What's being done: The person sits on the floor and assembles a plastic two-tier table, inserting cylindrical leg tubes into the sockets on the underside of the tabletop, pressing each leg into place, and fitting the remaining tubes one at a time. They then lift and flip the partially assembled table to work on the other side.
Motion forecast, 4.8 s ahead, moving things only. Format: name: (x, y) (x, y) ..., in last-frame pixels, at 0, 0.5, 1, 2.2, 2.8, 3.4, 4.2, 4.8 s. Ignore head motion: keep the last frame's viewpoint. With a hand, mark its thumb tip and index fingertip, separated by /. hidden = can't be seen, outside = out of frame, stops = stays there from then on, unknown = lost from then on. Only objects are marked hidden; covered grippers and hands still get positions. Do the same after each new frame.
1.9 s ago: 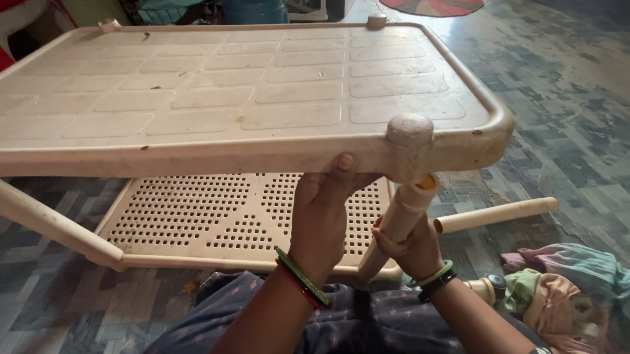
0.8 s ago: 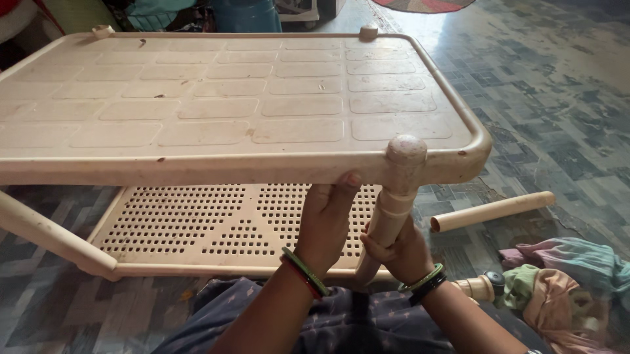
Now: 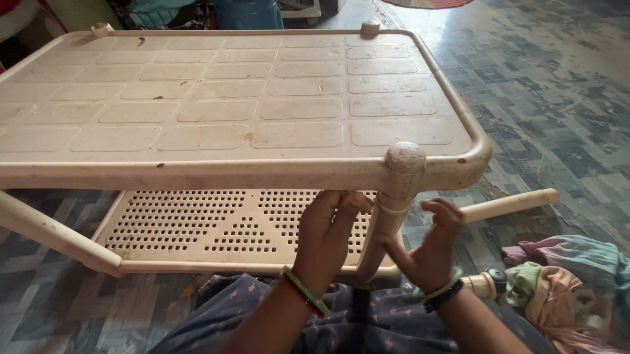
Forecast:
beige two-tier plastic table: (226, 100) (226, 100) (236, 93) (234, 84) (221, 90) (216, 95) (217, 91) (237, 92)
beige plastic leg tube: (380, 234) (380, 234) (380, 234) (380, 234) (380, 234) (380, 234) (380, 234) (362, 255)
left hand: (358, 196)/(366, 203) (396, 213)/(394, 126) (395, 196)/(394, 140) (392, 198)/(391, 144) (394, 200)/(386, 146) (363, 198)/(341, 151) (330, 199)/(301, 160) (288, 192)/(267, 156)
right hand: (382, 238)/(425, 206) (389, 215)/(438, 140) (395, 212)/(425, 145) (387, 200)/(420, 151) (381, 208)/(401, 156) (447, 162)/(445, 141) (463, 130)/(452, 136) (442, 152)/(422, 157)

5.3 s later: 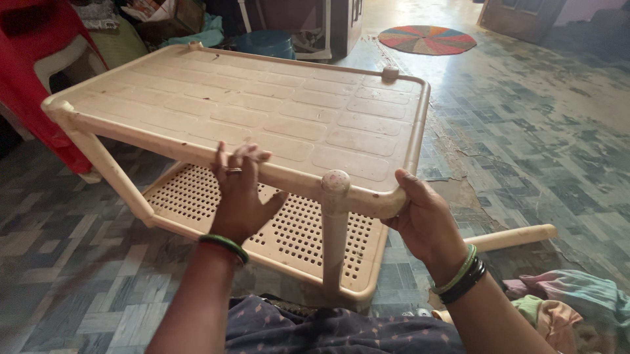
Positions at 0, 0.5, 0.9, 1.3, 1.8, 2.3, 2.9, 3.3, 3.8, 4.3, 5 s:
beige two-tier plastic table: (261, 112) (262, 113) (267, 112) (268, 112) (263, 119) (259, 118) (290, 120) (298, 111) (317, 106) (320, 110) (296, 99)
beige plastic leg tube: (334, 246) (335, 260) (337, 264) (340, 267) (300, 276) (282, 272) (262, 267) (248, 263) (238, 249) (241, 248) (211, 234)
left hand: (288, 195)/(269, 156) (355, 239)/(342, 177) (359, 228)/(349, 180) (350, 222)/(349, 184) (299, 243)/(289, 202) (358, 255)/(325, 212) (344, 262)/(318, 219) (248, 232)/(234, 182) (226, 223)/(214, 173) (356, 225)/(351, 187) (303, 210)/(318, 195)
right hand: (405, 171)/(385, 175) (405, 172)/(385, 175) (409, 174)/(386, 176) (415, 181)/(389, 187) (372, 191)/(355, 193) (398, 139)/(390, 142) (425, 162)/(410, 161) (377, 169)/(366, 173) (379, 206)/(368, 208) (448, 190)/(438, 184) (424, 202)/(407, 199)

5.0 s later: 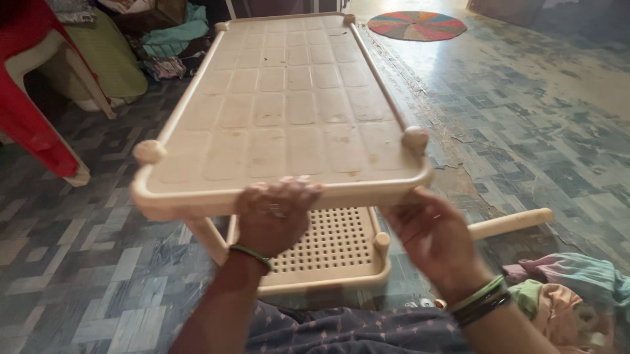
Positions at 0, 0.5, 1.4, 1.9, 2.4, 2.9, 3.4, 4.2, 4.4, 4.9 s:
beige two-tier plastic table: (285, 93) (289, 107) (296, 102) (328, 103) (330, 112) (316, 111) (320, 109) stops
beige plastic leg tube: (494, 226) (494, 226) (494, 226) (494, 226) (494, 226) (502, 222) (505, 221) (505, 221) (472, 230) (454, 250)
left hand: (299, 206)/(314, 189) (274, 235)/(255, 208) (378, 252)/(370, 225) (363, 275)/(345, 248) (357, 282)/(343, 263) (335, 278)/(326, 271) (341, 275)/(327, 269) (339, 277)/(326, 270) (339, 276)/(326, 268) (337, 278)/(329, 265)
right hand: (419, 191)/(402, 188) (370, 245)/(349, 234) (388, 173)/(374, 170) (408, 186)/(384, 186) (432, 238)/(429, 234) (440, 259)/(448, 237) (431, 264)/(447, 240) (425, 268)/(450, 242) (403, 278)/(417, 258) (422, 275)/(415, 261)

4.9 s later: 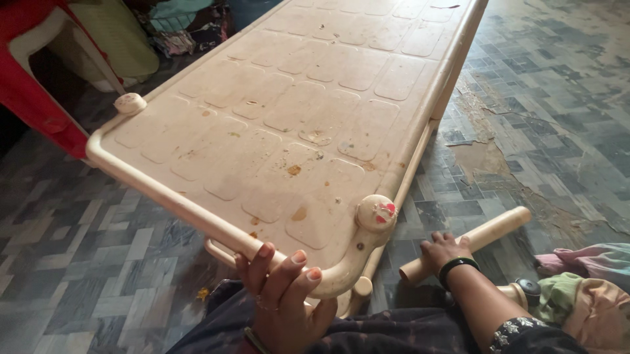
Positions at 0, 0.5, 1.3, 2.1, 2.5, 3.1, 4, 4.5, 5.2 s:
beige two-tier plastic table: (307, 88) (308, 91) (294, 91) (294, 91) (294, 91) (294, 91) (288, 85) (295, 81) (303, 88)
beige plastic leg tube: (466, 244) (434, 231) (474, 211) (424, 264) (399, 265) (401, 262) (380, 268) (380, 258) (379, 263)
left hand: (327, 284)/(315, 276) (328, 288)/(321, 273) (399, 318)/(387, 252) (356, 300)/(347, 276) (362, 305)/(362, 273) (361, 304)/(362, 279) (297, 271)/(310, 236) (298, 275)/(329, 228) (292, 284)/(318, 248)
right hand: (430, 263)/(423, 247) (413, 238)/(411, 211) (394, 278)/(388, 273) (406, 268)/(433, 224) (391, 275)/(412, 232) (390, 276)/(406, 237) (371, 275)/(384, 236) (365, 263)/(384, 209) (369, 265)/(384, 212)

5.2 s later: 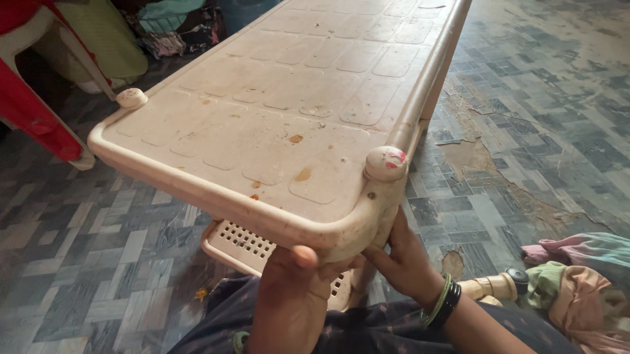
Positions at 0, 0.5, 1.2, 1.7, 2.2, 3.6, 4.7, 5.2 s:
beige plastic leg tube: (375, 244) (373, 247) (373, 247) (373, 247) (377, 253) hidden (364, 262) (364, 262)
left hand: (299, 252)/(320, 224) (288, 232)/(309, 191) (322, 258)/(319, 202) (331, 263)/(335, 219) (398, 217)/(377, 185) (452, 277)/(455, 239) (297, 92)/(306, 82) (277, 98)/(277, 74)
right hand: (365, 247)/(378, 197) (392, 210)/(399, 158) (387, 237)/(385, 196) (383, 247)/(391, 194) (364, 266)/(356, 249) (350, 248)/(352, 219) (313, 156)/(313, 99) (313, 103)/(347, 60)

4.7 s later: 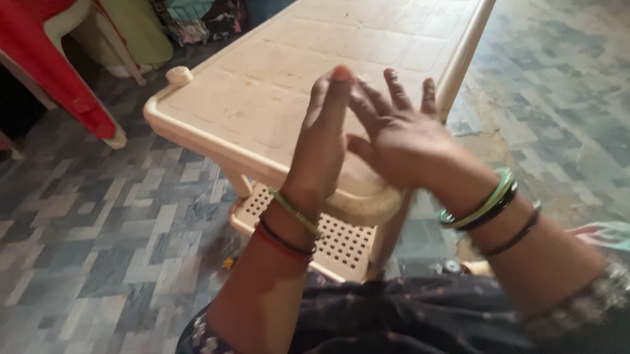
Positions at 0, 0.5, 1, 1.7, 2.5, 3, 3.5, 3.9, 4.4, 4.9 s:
beige two-tier plastic table: (330, 67) (330, 67) (330, 67) (330, 67) (327, 71) (326, 72) (323, 78) (310, 89) (292, 94) (310, 97)
beige plastic leg tube: (234, 179) (234, 179) (234, 179) (234, 179) (234, 179) (233, 178) (231, 176) (209, 158) (189, 149) (211, 146)
beige plastic leg tube: (391, 226) (391, 226) (391, 226) (391, 226) (389, 230) (389, 231) (371, 184) (312, 151) (272, 148) (251, 132)
left hand: (335, 70)/(337, 66) (321, 73)/(312, 56) (324, 82)/(327, 64) (377, 240)/(344, 200) (401, 252)/(383, 218) (401, 257)/(388, 238) (392, 227)/(372, 220) (357, 191)/(338, 178) (326, 187)/(314, 179) (292, 160)/(290, 152)
right hand: (342, 133)/(343, 81) (346, 82)/(376, 46) (370, 54)/outside (414, 182)/(422, 145) (386, 249)/(390, 218) (377, 274)/(368, 258) (391, 234)/(378, 228) (392, 222)/(383, 214) (391, 205)/(377, 202) (397, 211)/(385, 208)

